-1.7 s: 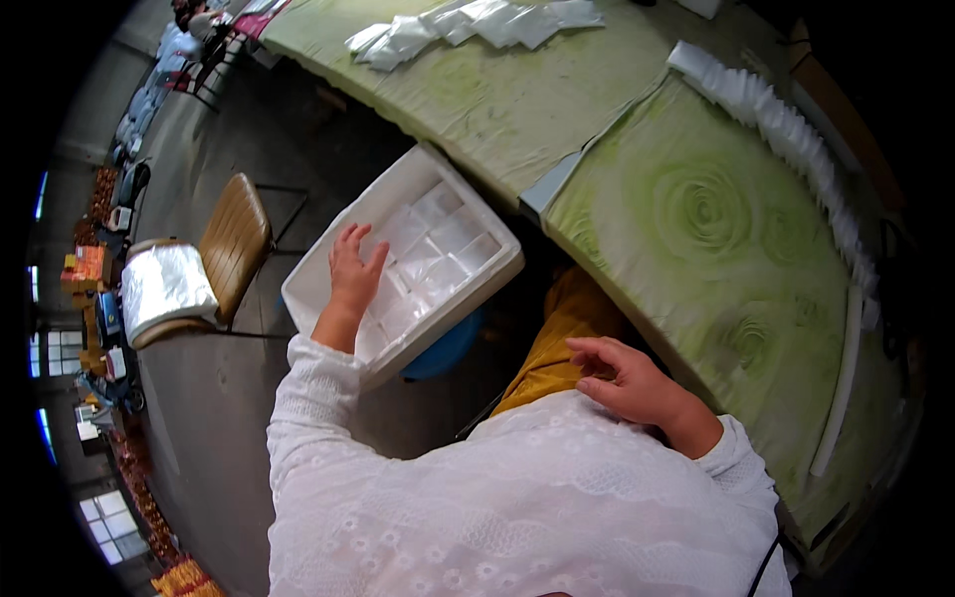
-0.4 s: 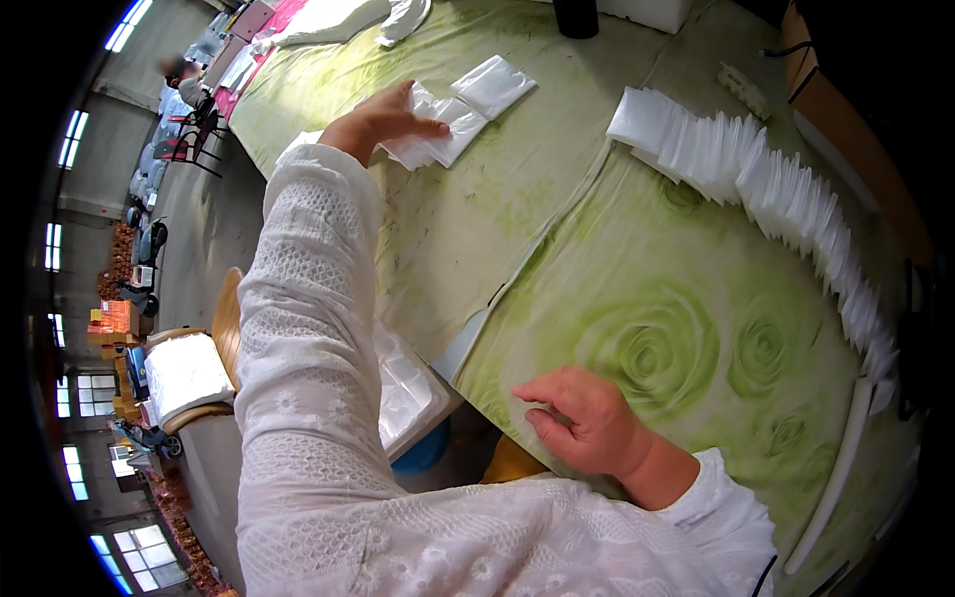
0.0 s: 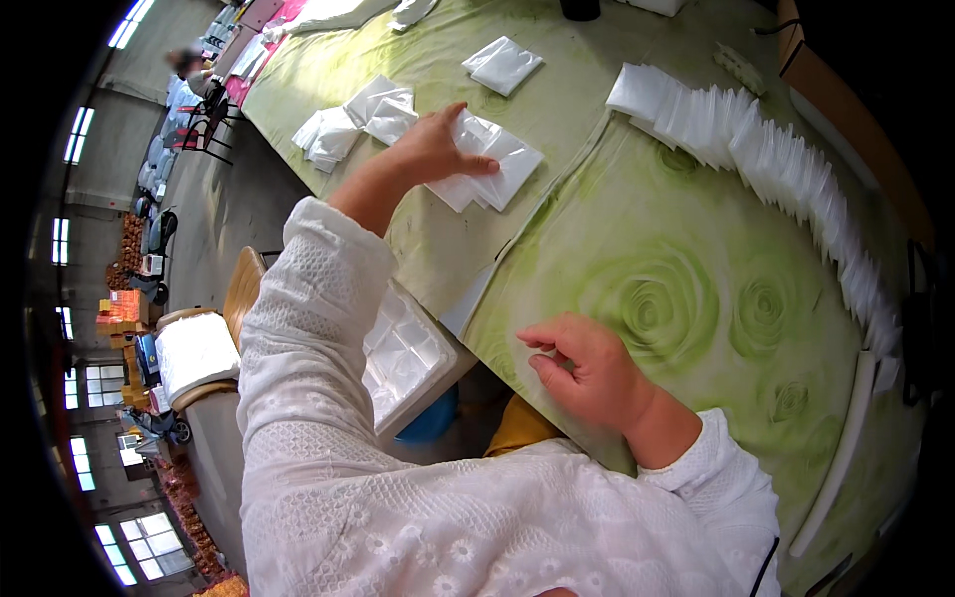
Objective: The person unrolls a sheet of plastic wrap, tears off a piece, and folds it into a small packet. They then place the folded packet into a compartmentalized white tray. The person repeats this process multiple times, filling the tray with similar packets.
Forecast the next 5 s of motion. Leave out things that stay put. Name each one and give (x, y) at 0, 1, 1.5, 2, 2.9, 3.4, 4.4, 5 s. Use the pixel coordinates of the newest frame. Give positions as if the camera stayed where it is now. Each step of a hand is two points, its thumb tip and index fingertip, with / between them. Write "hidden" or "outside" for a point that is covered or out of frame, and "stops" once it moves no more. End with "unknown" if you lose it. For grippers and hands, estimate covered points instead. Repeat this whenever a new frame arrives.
stack of folded plastic packets: (485, 161) (497, 197) (581, 326) (561, 341) (445, 312) (348, 454) (341, 436) (352, 438)
single folded plastic packet: hidden hidden hidden hidden (662, 257) (633, 209) (473, 139) (442, 194)
left hand: (491, 173)/(457, 107) (494, 186)/(455, 128) (578, 305)/(474, 198) (561, 331)/(491, 217) (435, 268)/(398, 243) (336, 410)/(330, 372) (345, 423)/(336, 392) (360, 420)/(350, 385)
right hand: (543, 361)/(530, 338) (539, 336)/(528, 312) (562, 309)/(614, 217) (581, 302)/(603, 256) (672, 246)/(664, 223) (632, 203)/(621, 181) (485, 145)/(485, 138) (463, 201)/(451, 198)

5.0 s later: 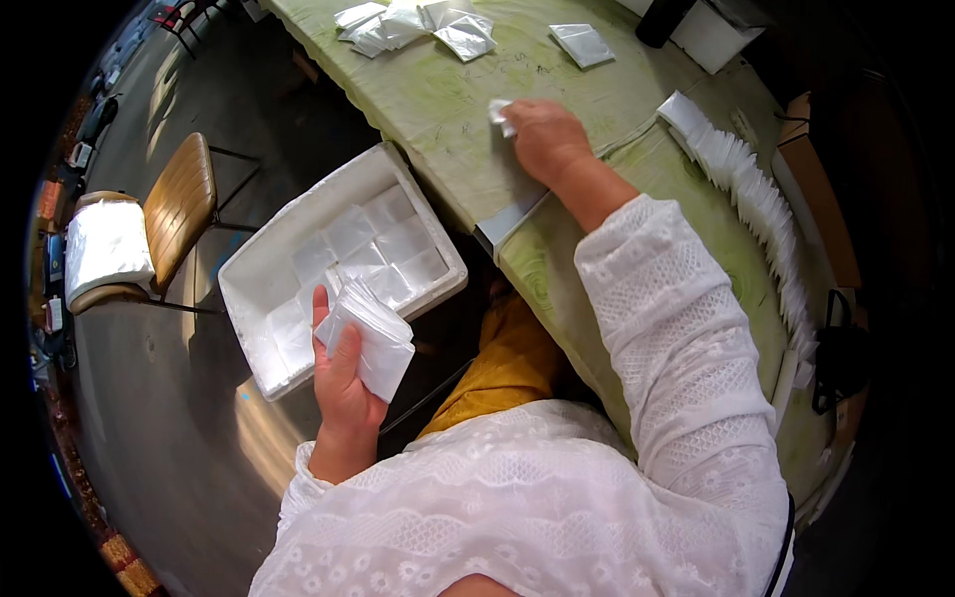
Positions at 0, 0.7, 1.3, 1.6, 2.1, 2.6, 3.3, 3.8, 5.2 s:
stack of folded plastic packets: (369, 337) (406, 344) (406, 351) (434, 340) (428, 356) (434, 350) (412, 375) (493, 336) (631, 283)
single folded plastic packet: (503, 116) (503, 337) (624, 141) (623, 246) (530, 387) (574, 194) (706, 322) (629, 427) hidden
left hand: (350, 325)/(332, 285) (390, 330)/(377, 279) (393, 336)/(369, 289) (423, 329)/(402, 274) (418, 343)/(392, 288) (425, 337)/(398, 284) (393, 368)/(386, 309) (499, 339)/(453, 254) (642, 290)/(616, 212)
right hand: (522, 130)/(508, 123) (543, 331)/(527, 323) (622, 162)/(618, 164) (633, 263)/(624, 262) (545, 346)/(546, 340) (592, 212)/(581, 203) (705, 338)/(704, 323) (640, 421)/(639, 405) (697, 479)/(738, 477)

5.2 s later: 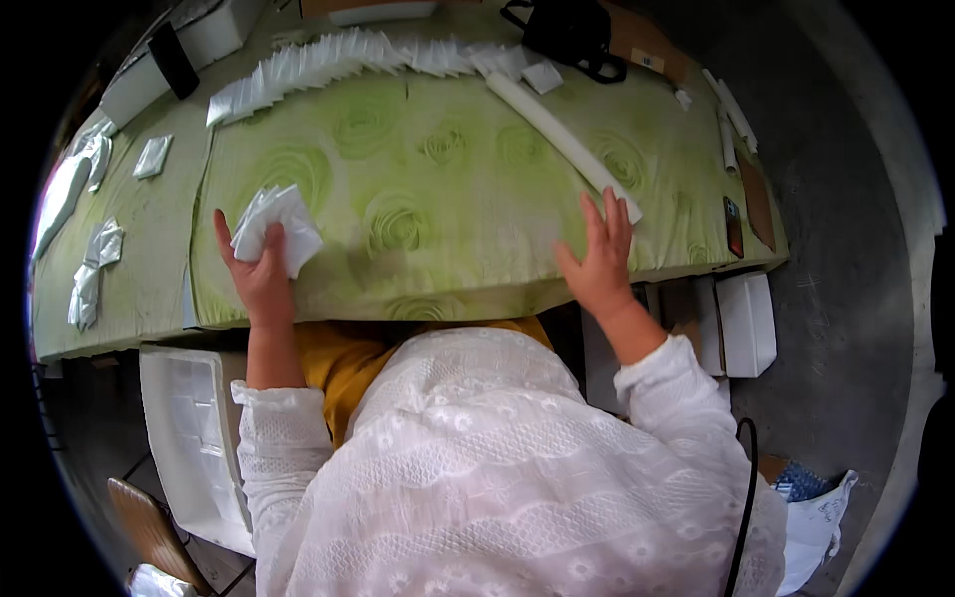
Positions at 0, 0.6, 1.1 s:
long white roll: (564, 142) (526, 187) (656, 160)
right hand: (563, 246)/(588, 198) (577, 262)/(577, 217) (652, 204)/(672, 180)

